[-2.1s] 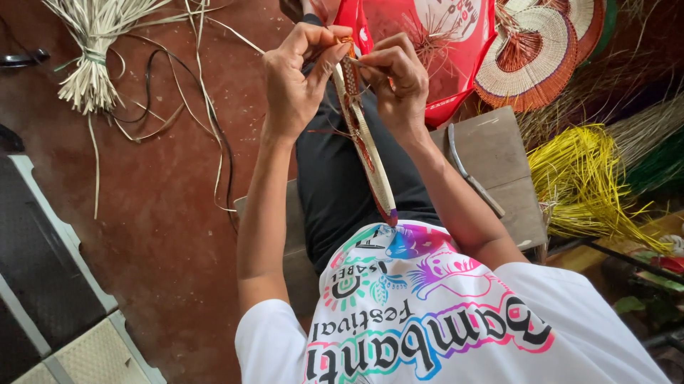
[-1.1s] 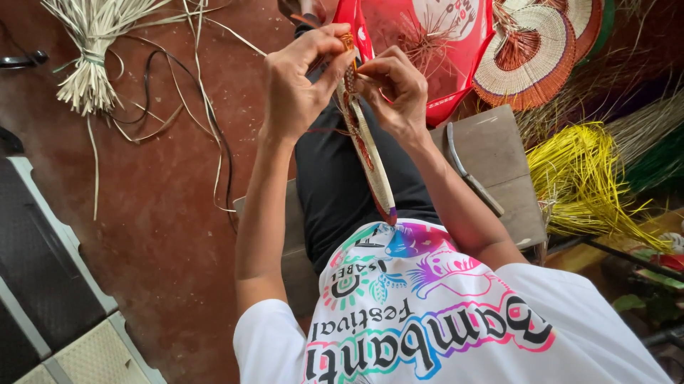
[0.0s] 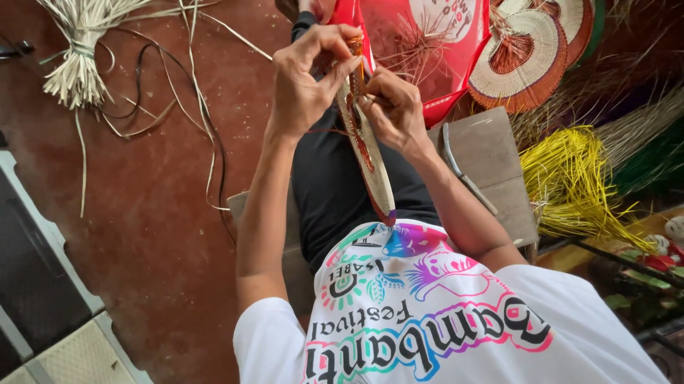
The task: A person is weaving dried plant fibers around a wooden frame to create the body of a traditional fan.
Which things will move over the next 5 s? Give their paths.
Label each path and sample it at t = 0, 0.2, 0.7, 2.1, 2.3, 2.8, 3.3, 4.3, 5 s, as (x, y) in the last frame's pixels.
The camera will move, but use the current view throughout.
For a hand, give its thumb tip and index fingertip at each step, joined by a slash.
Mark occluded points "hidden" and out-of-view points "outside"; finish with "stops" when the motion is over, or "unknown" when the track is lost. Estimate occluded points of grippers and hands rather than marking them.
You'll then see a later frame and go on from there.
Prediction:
left hand: (359, 61)/(346, 60) (356, 68)/(363, 53) (363, 57)/(363, 46) (365, 52)/(358, 36) (366, 55)/(357, 38) (346, 50)/(347, 41) (370, 82)/(360, 80) (352, 58)/(340, 64) (355, 53)/(347, 55)
right hand: (364, 105)/(372, 105) (371, 110)/(373, 111) (372, 85)/(366, 62) (367, 79)/(371, 69) (365, 71)/(367, 67) (359, 73)/(365, 67) (353, 74)/(360, 67) (351, 86)/(361, 81) (350, 83)/(363, 76)

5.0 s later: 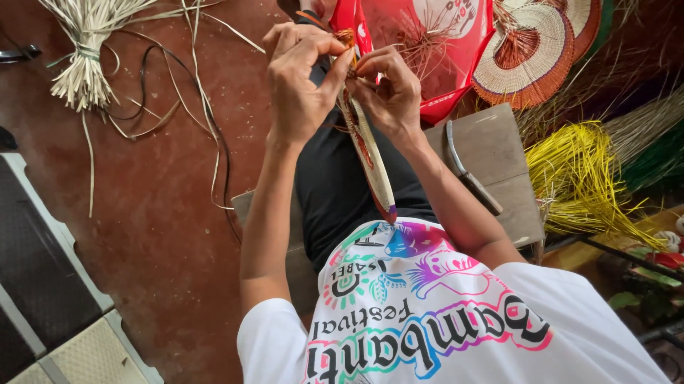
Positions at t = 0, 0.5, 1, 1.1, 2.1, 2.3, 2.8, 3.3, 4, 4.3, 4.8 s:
cream and rust woven fan: (364, 141) (368, 143) (366, 143) (365, 145) (385, 159) (399, 168) (377, 134) (348, 127) (340, 125) (339, 130) (336, 131)
left hand: (351, 53)/(343, 56) (361, 62)/(350, 62) (358, 60)/(344, 21) (360, 60)/(355, 37) (404, 72)/(393, 33) (372, 56)/(349, 20) (337, 50)/(303, 16) (344, 57)/(307, 25) (294, 58)/(291, 25) (288, 62)/(288, 32) (286, 68)/(285, 37)
right hand: (348, 83)/(360, 76) (362, 78)/(365, 82) (354, 98)/(361, 97) (356, 94)/(360, 93) (418, 92)/(416, 92) (435, 71)/(432, 75) (519, 20)/(494, 35) (427, 67)/(410, 59) (343, 69)/(327, 48) (332, 73)/(314, 53) (328, 70)/(304, 55)

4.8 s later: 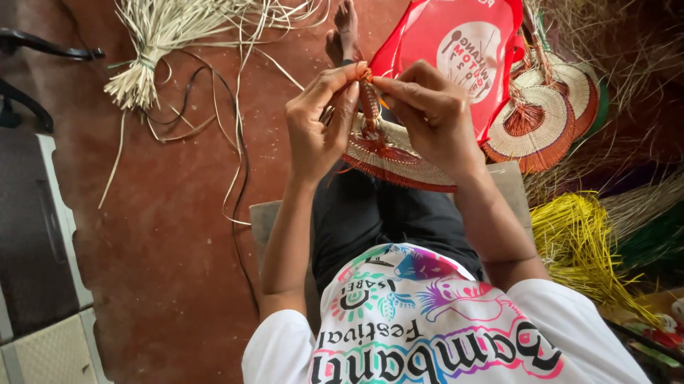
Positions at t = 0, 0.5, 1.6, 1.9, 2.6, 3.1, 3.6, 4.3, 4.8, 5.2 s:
cream and rust woven fan: (385, 149) (383, 149) (393, 154) (389, 150) (375, 148) (368, 144) (376, 140) stops
left hand: (356, 90)/(363, 66) (363, 94)/(362, 69) (363, 100)/(367, 78) (358, 94)/(362, 69) (343, 90)/(340, 97) (333, 78)/(320, 87) (331, 76)/(323, 77) (325, 69)/(318, 73) (328, 74)/(320, 74) (337, 75)/(332, 76)
right hand: (385, 100)/(372, 84) (378, 101)/(372, 86) (376, 99)/(388, 98) (371, 96)/(379, 93) (355, 94)/(352, 90) (348, 92)/(346, 86) (358, 87)/(353, 88) (362, 84)/(354, 83) (341, 108)/(357, 99) (341, 104)/(359, 96)

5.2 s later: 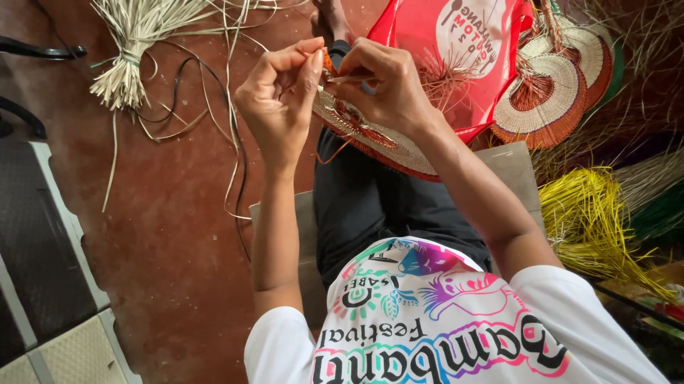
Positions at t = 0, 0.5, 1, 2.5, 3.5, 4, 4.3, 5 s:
cream and rust woven fan: (368, 129) (372, 132) (377, 134) (424, 173) (426, 172) (421, 171) stops
left hand: (319, 60)/(314, 63) (325, 70)/(316, 68) (337, 72)/(316, 66) (426, 93)/(423, 59) (416, 75)/(418, 61) (407, 74)/(405, 64) (404, 76)/(401, 66) (409, 74)/(409, 66)
right hand: (329, 91)/(347, 81) (332, 98)/(351, 80) (342, 82)/(351, 84) (433, 119)/(433, 114) (432, 105)/(423, 84) (420, 101)/(409, 80) (408, 103)/(407, 87) (410, 97)/(412, 94)

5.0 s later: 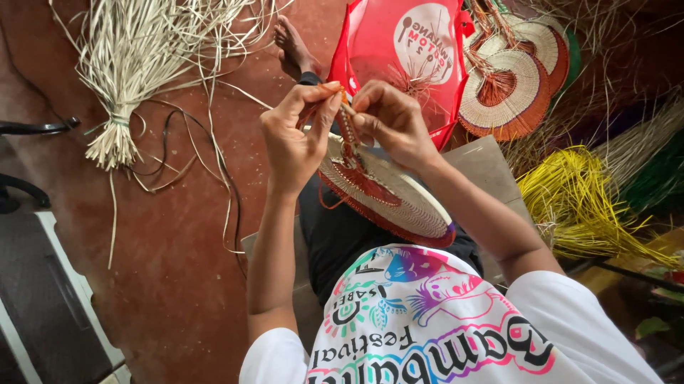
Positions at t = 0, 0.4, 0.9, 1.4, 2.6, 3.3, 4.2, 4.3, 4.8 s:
left hand: (341, 97)/(339, 90) (348, 97)/(346, 91) (337, 98)/(337, 92) (336, 100)/(331, 123) (333, 107)/(326, 98) (330, 104)/(322, 99) (325, 107)/(320, 105) (325, 104)/(320, 100) (329, 104)/(324, 96)
right hand: (354, 115)/(357, 113) (360, 115)/(362, 114) (352, 113)/(354, 111) (350, 118)/(358, 112) (346, 125)/(352, 115) (347, 114)/(352, 113) (339, 127)/(340, 116) stops

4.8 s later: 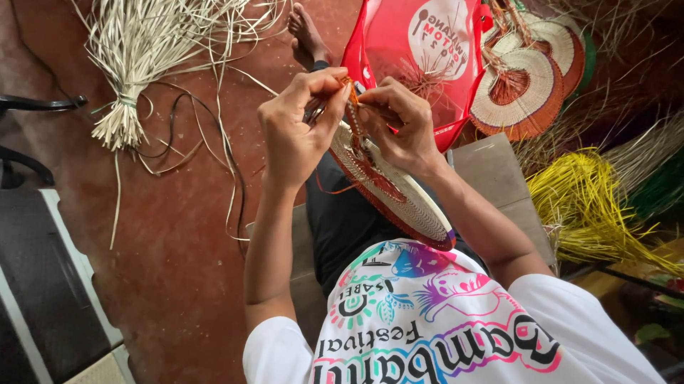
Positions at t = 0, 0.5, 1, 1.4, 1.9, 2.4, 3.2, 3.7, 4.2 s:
left hand: (347, 92)/(342, 83) (352, 94)/(347, 89) (358, 107)/(354, 94) (361, 107)/(357, 99) (361, 106)/(357, 83) (367, 103)/(368, 90) (368, 96)/(368, 84) (374, 94)/(371, 83) (367, 93)/(365, 85)
right hand: (357, 114)/(359, 105) (363, 118)/(372, 103) (371, 120)/(379, 119) (371, 125)/(382, 118) (373, 141)/(380, 143) (391, 141)/(393, 137) (386, 123)/(380, 103) (389, 113)/(378, 99) (377, 119)/(380, 111)

